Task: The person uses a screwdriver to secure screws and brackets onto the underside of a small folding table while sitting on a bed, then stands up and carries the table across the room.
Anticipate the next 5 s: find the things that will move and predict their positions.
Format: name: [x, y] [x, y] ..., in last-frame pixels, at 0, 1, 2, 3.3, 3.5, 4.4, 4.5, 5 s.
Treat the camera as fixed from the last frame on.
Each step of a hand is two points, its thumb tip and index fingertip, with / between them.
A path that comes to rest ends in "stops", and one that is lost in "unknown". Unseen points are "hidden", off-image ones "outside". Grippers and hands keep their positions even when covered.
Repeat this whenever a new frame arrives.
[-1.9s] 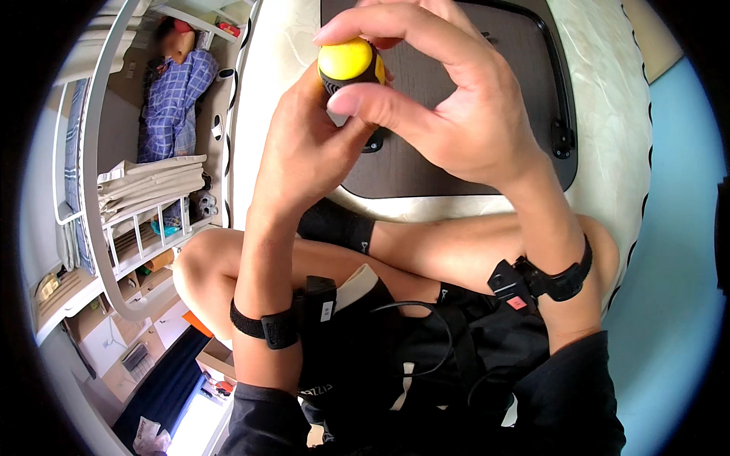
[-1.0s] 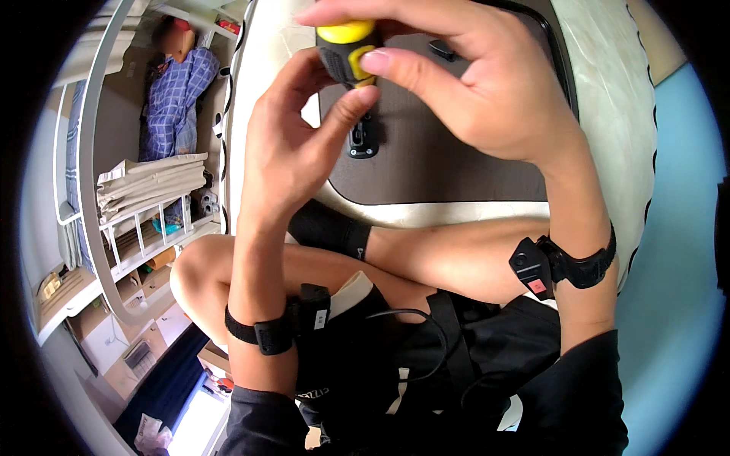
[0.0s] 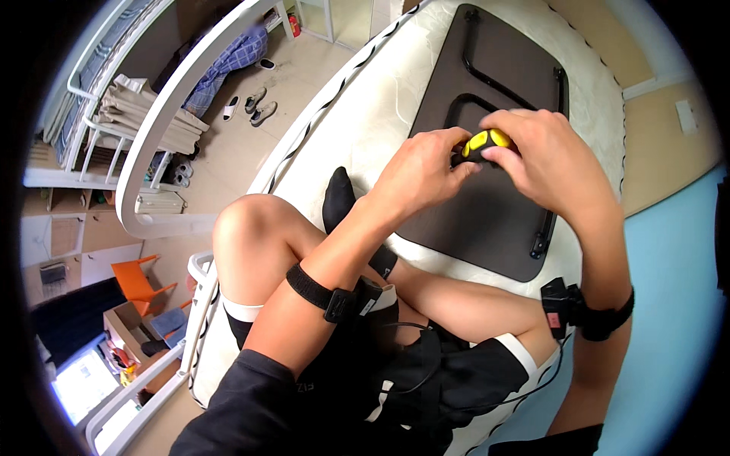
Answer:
left hand: [474, 170]/[466, 143] [474, 177]/[472, 148] [469, 167]/[470, 141] [465, 169]/[466, 144] [475, 174]/[476, 147] [471, 174]/[472, 134] [469, 171]/[470, 131] [452, 133]/[467, 102]
right hand: [488, 148]/[501, 135] [489, 142]/[513, 149] [497, 152]/[503, 147] [492, 152]/[505, 142] [474, 146]/[503, 161] [472, 136]/[495, 149] [471, 134]/[492, 146] [480, 142]/[488, 148]

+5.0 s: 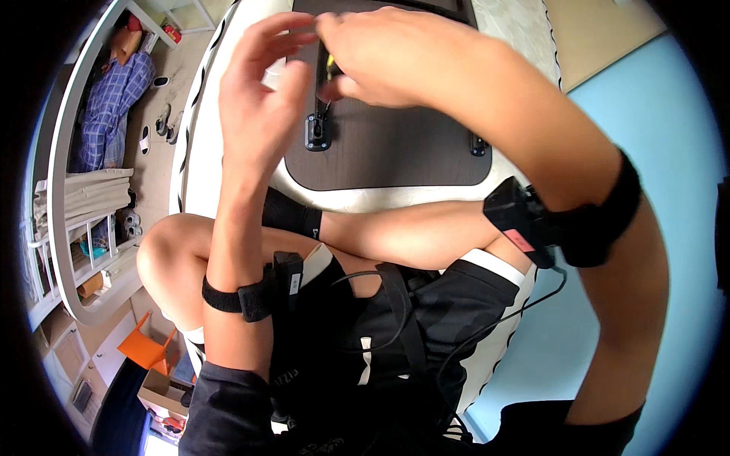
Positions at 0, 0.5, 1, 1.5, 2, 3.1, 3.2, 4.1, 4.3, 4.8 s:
yellow and black screwdriver: [331, 68] [352, 90] [336, 93] [335, 91] [328, 102] [531, 253] [528, 253] [510, 266] stops
black U-shaped table leg: [362, 8] [362, 8] [362, 8] [362, 8] [362, 8] [424, 20] [422, 17] [498, 138] [494, 141] [488, 129]
left hand: [302, 62]/[306, 21] [263, 50]/[267, 20] [245, 48]/[248, 17] [252, 47]/[254, 19] [259, 47]/[263, 21] [301, 44]/[282, 59] [298, 41]/[279, 56] [289, 93]/[301, 119] [285, 98]/[299, 121] [399, 76]/[389, 49]
right hand: [341, 56]/[359, 58] [354, 79]/[367, 70] [347, 85]/[356, 70] [344, 86]/[359, 75] [337, 85]/[353, 84] [516, 263]/[518, 255] [514, 265]/[516, 257] [492, 267]/[496, 269] stops

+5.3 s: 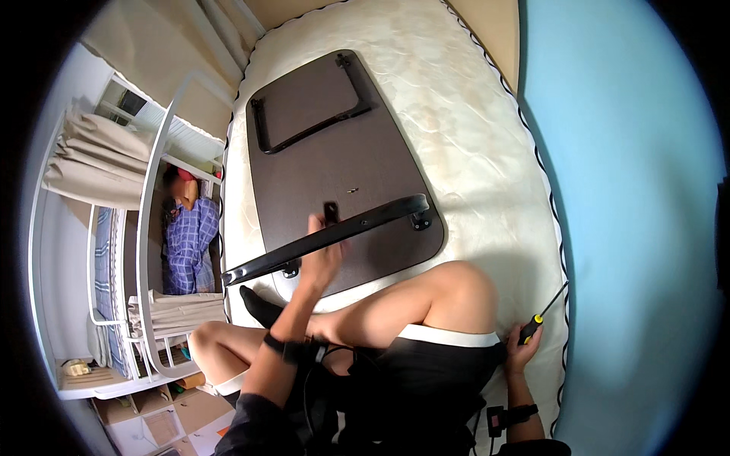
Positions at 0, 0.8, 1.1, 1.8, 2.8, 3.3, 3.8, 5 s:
black plastic corner foot: [331, 213] [260, 216] [311, 242] [321, 211] [404, 215] [377, 224] stops
left hand: [337, 227]/[340, 226] [264, 208]/[261, 195] [317, 251]/[319, 225] [344, 212]/[311, 182] [392, 225]/[378, 206] [350, 247]/[339, 216] [354, 242]/[345, 219] [340, 196]/[335, 192]

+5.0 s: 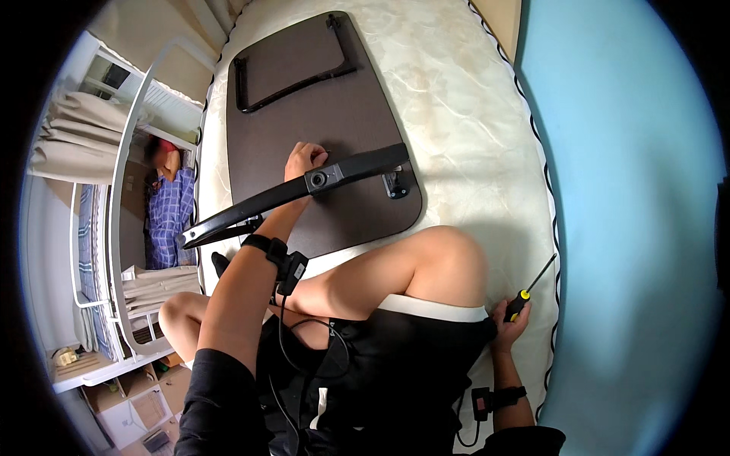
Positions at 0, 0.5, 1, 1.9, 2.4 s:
yellow and black screwdriver: [522, 298] [529, 288] [490, 330] [461, 159] [137, 177]
small screw: hidden hidden [342, 321] [341, 160] [339, 162]
left hand: [324, 155]/[319, 151] [328, 156]/[323, 153] [327, 323]/[341, 301] [338, 179]/[331, 152] [328, 175]/[328, 153]
right hand: [502, 299]/[510, 303] [508, 294]/[517, 293] [481, 359]/[503, 323] unknown

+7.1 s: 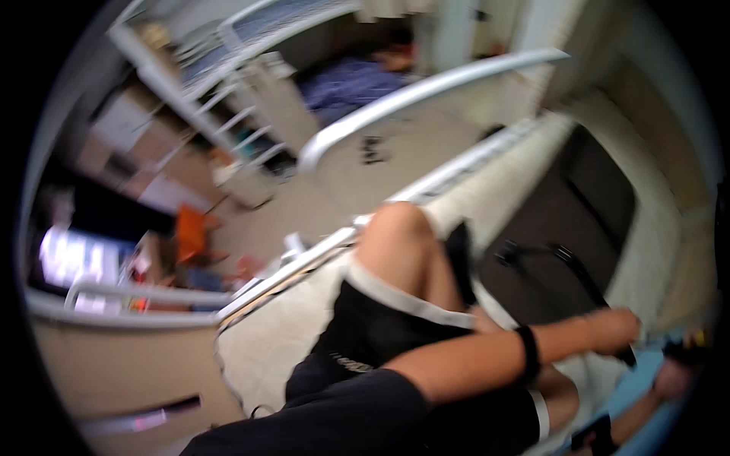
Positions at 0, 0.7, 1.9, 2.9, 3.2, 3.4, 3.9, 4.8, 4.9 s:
yellow and black screwdriver: hidden [679, 343] [675, 381] [676, 373] [676, 364] [676, 364] [675, 357] [687, 362] [683, 365]
left hand: [616, 347]/[618, 345] [622, 331]/[622, 326] [621, 334]/[623, 327] [623, 333]/[627, 328] [622, 333]/[626, 328] [624, 335]/[626, 330] [621, 332]/[624, 327] [560, 266]/[560, 264] [558, 273]/[559, 271]

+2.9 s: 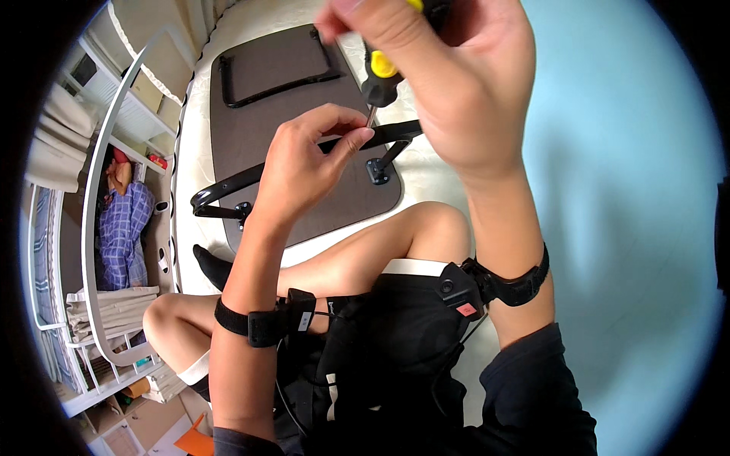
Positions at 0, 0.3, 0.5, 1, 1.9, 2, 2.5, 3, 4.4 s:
yellow and black screwdriver: [384, 66] [373, 63] [359, 64] [362, 61] [399, 23] [420, 36] [485, 77] [355, 83] [127, 125]
small screw: hidden hidden hidden hidden hidden hidden hidden [225, 217] [238, 174]
left hand: [360, 133]/[361, 122] [359, 133]/[361, 123] [363, 133]/[362, 125] [358, 135]/[358, 125] [310, 149]/[310, 148] [319, 154]/[318, 151] [366, 252]/[370, 240] [205, 215]/[220, 197] [232, 181]/[238, 171]
right hand: outside [322, 5]/outside outside outside outside [477, 2]/outside [643, 26]/outside unknown

